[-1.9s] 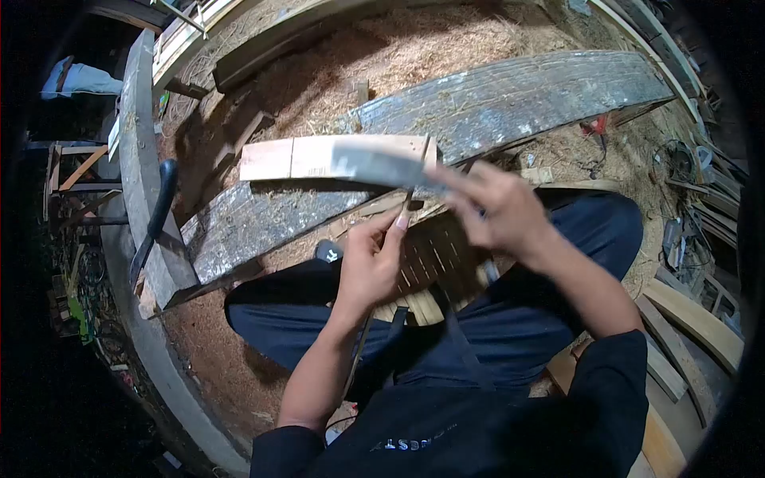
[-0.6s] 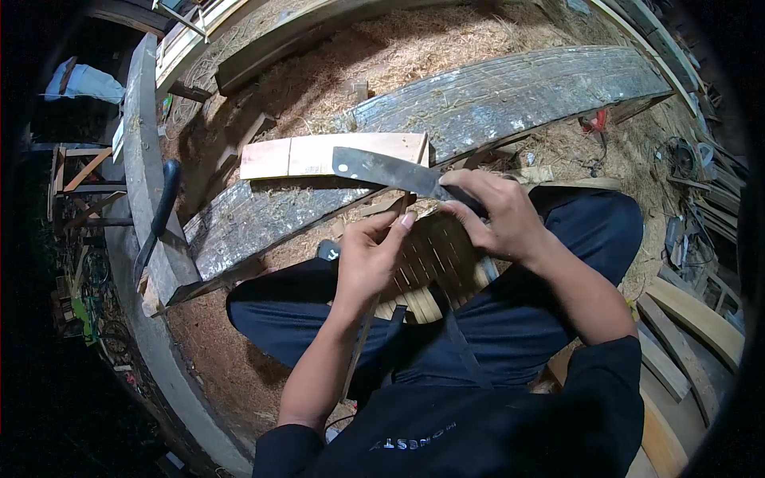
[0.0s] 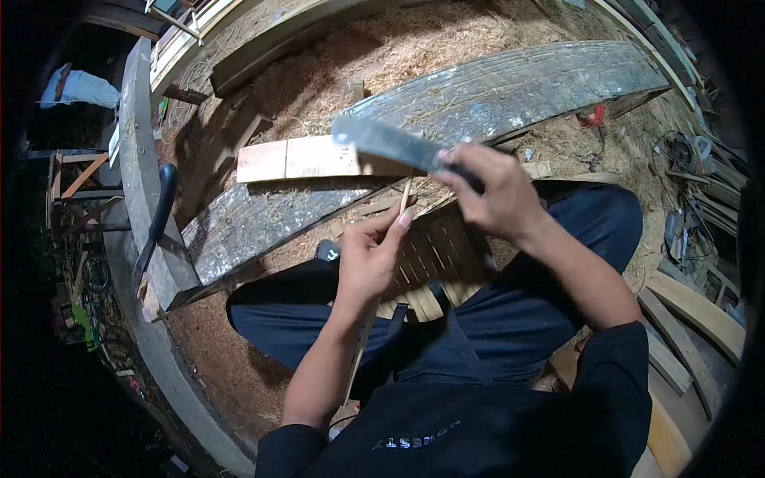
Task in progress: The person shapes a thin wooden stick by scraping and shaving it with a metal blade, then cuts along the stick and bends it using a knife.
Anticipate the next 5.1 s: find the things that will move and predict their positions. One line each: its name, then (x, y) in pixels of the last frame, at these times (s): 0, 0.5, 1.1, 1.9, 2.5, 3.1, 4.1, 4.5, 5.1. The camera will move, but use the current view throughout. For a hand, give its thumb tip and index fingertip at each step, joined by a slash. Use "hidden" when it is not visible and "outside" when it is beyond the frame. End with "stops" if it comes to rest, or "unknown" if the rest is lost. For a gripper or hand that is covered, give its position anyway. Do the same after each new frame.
metal cleaver with dark handle: (414, 152) (411, 147) (463, 98) (465, 116) (451, 123) (414, 138) (399, 157) (412, 163) (417, 190)
thin wooden stick: (387, 247) (390, 248) (389, 247) (390, 249) (384, 254) (382, 262) (393, 248) (402, 246) (408, 253)
left hand: (406, 217)/(411, 208) (410, 217)/(415, 206) (396, 207)/(418, 204) (398, 209)/(415, 199) (389, 210)/(416, 210) (386, 208)/(415, 217) (397, 224)/(415, 211) (403, 220)/(421, 207) (413, 235)/(428, 231)
right hand: (442, 180)/(450, 164) (441, 173)/(447, 159) (496, 121)/(482, 138) (480, 127)/(474, 156) (473, 155)/(456, 167) (459, 175)/(439, 157) (456, 183)/(428, 152) (452, 181)/(454, 150) (446, 207)/(476, 184)

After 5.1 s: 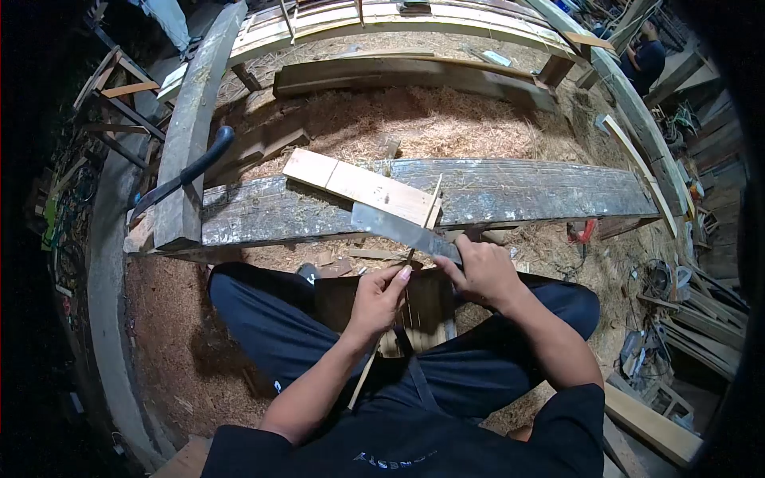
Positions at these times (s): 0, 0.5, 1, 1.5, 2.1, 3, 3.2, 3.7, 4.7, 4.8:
metal cleaver with dark handle: (422, 239) (428, 218) (418, 230) (417, 236) (416, 229) (430, 218) (431, 215) (430, 211) (441, 195) (424, 213)
right hand: (439, 258)/(466, 250) (441, 239)/(469, 240) (433, 252)/(465, 251) (433, 259)/(466, 254) (431, 250)/(465, 248) (443, 239)/(473, 243) (444, 236)/(475, 239) (440, 232)/(473, 237) (448, 215)/(479, 227) (436, 234)/(469, 239)

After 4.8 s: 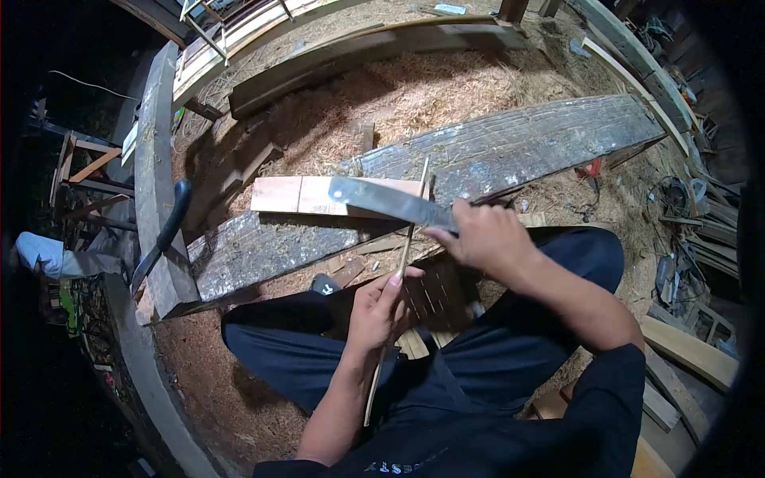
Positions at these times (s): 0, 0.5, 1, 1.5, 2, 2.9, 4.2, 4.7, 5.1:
metal cleaver with dark handle: (410, 208) (427, 178) (446, 166) (417, 203) (417, 210) (411, 208) (412, 198) (421, 178) (418, 189)
right hand: (430, 231)/(471, 222) (439, 209)/(476, 207) (460, 186)/(495, 189) (450, 235)/(442, 203) (448, 239)/(432, 210) (444, 238)/(429, 208) (445, 230)/(429, 200) (451, 212)/(438, 182) (445, 219)/(433, 186)

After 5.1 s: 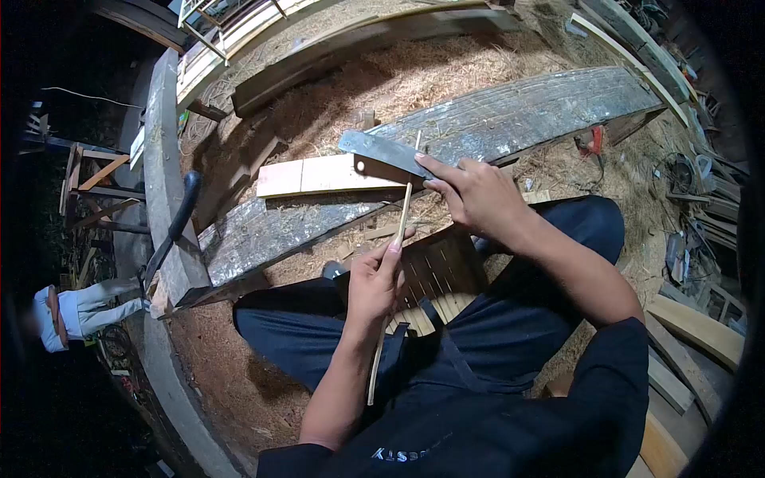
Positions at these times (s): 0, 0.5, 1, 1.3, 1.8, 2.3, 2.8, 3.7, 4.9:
metal cleaver with dark handle: (409, 159) (459, 106) (433, 137) (394, 193) (392, 187) (394, 179) (451, 98) (414, 190) (372, 187)
thin wooden stick: (396, 253) (383, 277) (375, 287) (374, 291) (382, 288) (385, 285) (372, 277) (359, 278) (345, 255)
left hand: (399, 242)/(412, 234) (378, 262)/(402, 259) (382, 269)/(397, 254) (378, 274)/(403, 266) (387, 277)/(394, 254) (388, 274)/(399, 256) (378, 276)/(381, 259) (365, 274)/(360, 254) (346, 241)/(363, 255)
right hand: (437, 186)/(423, 156) (479, 130)/(474, 116) (459, 157)/(450, 138) (430, 216)/(414, 191) (425, 212)/(404, 186) (424, 201)/(408, 175) (466, 116)/(457, 133) (420, 222)/(411, 231) (388, 194)/(375, 224)

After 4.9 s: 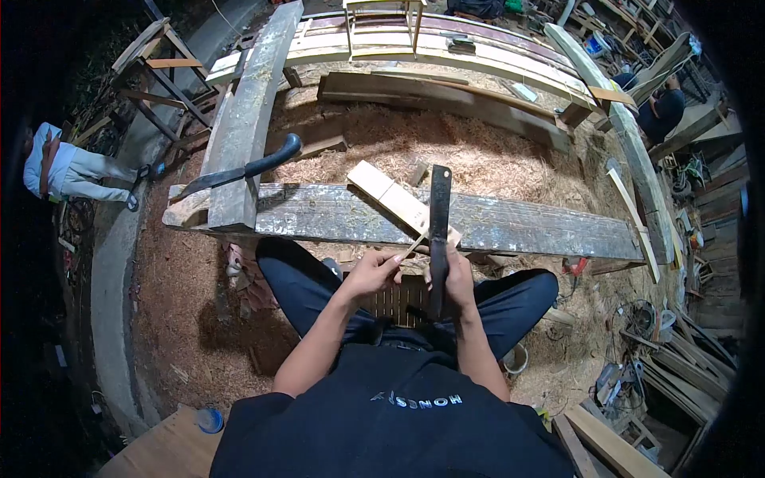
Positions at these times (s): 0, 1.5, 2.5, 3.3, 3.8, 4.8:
metal cleaver with dark handle: (439, 234) (398, 315) (432, 227) (522, 172) (426, 225) (526, 175)
thin wooden stick: (394, 264) (416, 294) (438, 234) (419, 259) (434, 214) (405, 261)
left hand: (401, 256)/(405, 270) (381, 333)/(384, 320) (426, 246)/(430, 265) (424, 255)/(429, 280) (416, 243)/(420, 260) (410, 256)/(418, 267)
right hand: (448, 244)/(427, 255) (393, 332)/(434, 324) (431, 250)/(455, 238) (518, 184)/(528, 198) (439, 255)/(445, 221) (530, 206)/(542, 181)

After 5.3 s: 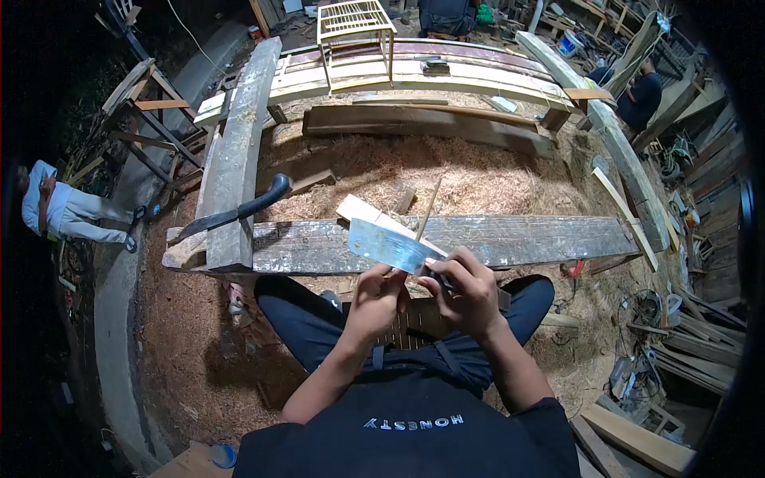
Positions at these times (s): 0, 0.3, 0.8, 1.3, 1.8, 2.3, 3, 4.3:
metal cleaver with dark handle: (404, 253) (399, 258) (456, 209) (406, 253) (420, 228) (424, 224) (427, 220) (415, 250)
thin wooden stick: (414, 246) (415, 248) (411, 282) (417, 253) (414, 257) (411, 253) (409, 260) (424, 260)
left hand: (402, 270)/(408, 281) (396, 290)/(401, 279) (408, 290)/(413, 287) (404, 279)/(408, 272) (406, 279)/(411, 277) (406, 279)/(410, 274) (406, 286)/(411, 283) (414, 283)/(419, 282)
right hand: (427, 281)/(435, 265) (421, 284)/(428, 270) (465, 243)/(474, 237) (432, 275)/(440, 264) (441, 259)/(449, 249) (440, 255)/(451, 245) (445, 245)/(452, 242) (440, 271)/(448, 263)

